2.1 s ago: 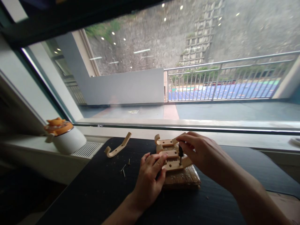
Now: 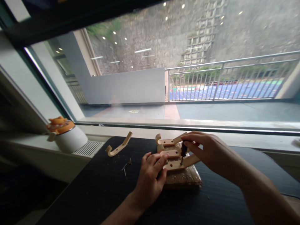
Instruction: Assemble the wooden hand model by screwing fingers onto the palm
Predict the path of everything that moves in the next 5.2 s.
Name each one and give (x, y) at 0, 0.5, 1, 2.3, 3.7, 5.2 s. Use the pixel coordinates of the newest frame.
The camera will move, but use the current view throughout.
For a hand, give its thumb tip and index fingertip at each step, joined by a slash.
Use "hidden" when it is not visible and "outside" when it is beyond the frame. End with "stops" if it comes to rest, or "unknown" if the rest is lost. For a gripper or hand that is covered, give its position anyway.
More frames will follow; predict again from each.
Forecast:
right hand: (185, 141)/(178, 142) (185, 140)/(185, 142) (184, 143)/(179, 144) (185, 143)/(177, 141) (183, 141)/(180, 144) (181, 144)/(174, 142)

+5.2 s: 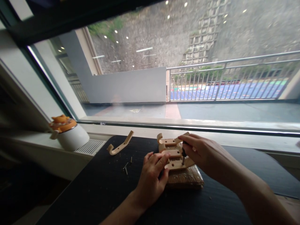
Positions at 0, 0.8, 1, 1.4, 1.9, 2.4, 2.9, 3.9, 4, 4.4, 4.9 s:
right hand: (183, 144)/(177, 142) (185, 143)/(177, 136) (182, 145)/(173, 140) (186, 143)/(182, 141) (185, 145)/(176, 143) (188, 141)/(184, 138) (184, 145)/(175, 144) (186, 142)/(179, 144) (186, 142)/(178, 144) (188, 140)/(186, 142) (186, 139)/(183, 143)

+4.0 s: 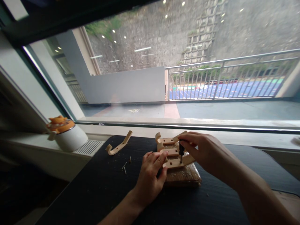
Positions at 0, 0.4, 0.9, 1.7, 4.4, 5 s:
wooden block with three curved wooden fingers: (178, 162) (178, 162) (178, 162) (178, 163) (176, 178) (179, 185)
left hand: (164, 166)/(170, 152) (164, 166)/(169, 151) (164, 166)/(169, 152) (164, 166)/(169, 151) (157, 148)/(155, 154) (160, 163)/(162, 155)
right hand: (183, 141)/(176, 142) (186, 139)/(183, 140) (184, 138)/(180, 142) (184, 139)/(184, 140) (196, 165)/(193, 174) (201, 168)/(192, 174)

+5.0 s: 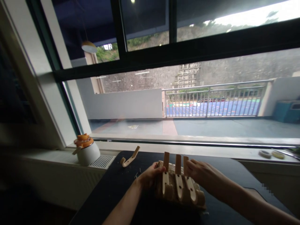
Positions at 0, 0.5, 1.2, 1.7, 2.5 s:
wooden block with three curved wooden fingers: (180, 184) (172, 195) (175, 200) (174, 200) (175, 202)
small black-handled screwdriver: hidden (194, 191) (216, 205) (213, 206) (208, 214)
left hand: (165, 169)/(166, 164) (159, 198)/(158, 175) (159, 202)/(160, 181) (159, 201)/(159, 182) (158, 202)/(159, 171)
right hand: (192, 169)/(187, 174) (208, 198)/(199, 202) (219, 205)/(213, 190) (214, 208)/(212, 200) (210, 215)/(201, 210)

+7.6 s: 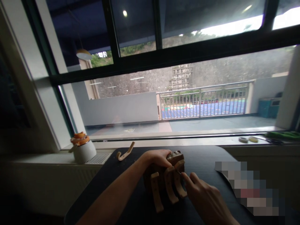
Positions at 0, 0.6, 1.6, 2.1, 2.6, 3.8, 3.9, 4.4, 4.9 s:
left hand: (170, 170)/(176, 156) (178, 163)/(186, 158) (185, 166)/(189, 166) (185, 166)/(188, 166) (185, 160)/(187, 163) stops
right hand: (196, 186)/(183, 177) (200, 188)/(185, 178) (196, 188)/(185, 181) (190, 180)/(184, 180) (198, 187)/(187, 181) (188, 179)/(183, 179) (193, 183)/(184, 177) (192, 187)/(183, 181) (196, 185)/(184, 173)

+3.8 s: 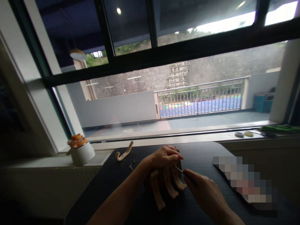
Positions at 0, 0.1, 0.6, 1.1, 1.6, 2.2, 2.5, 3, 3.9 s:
right hand: (187, 176)/(182, 176) (191, 179)/(182, 174) (190, 182)/(181, 178) (194, 181)/(182, 170) (189, 181)/(181, 178) (194, 182)/(185, 177) (195, 181)/(184, 175) (191, 178)/(184, 172) (190, 176)/(184, 172)

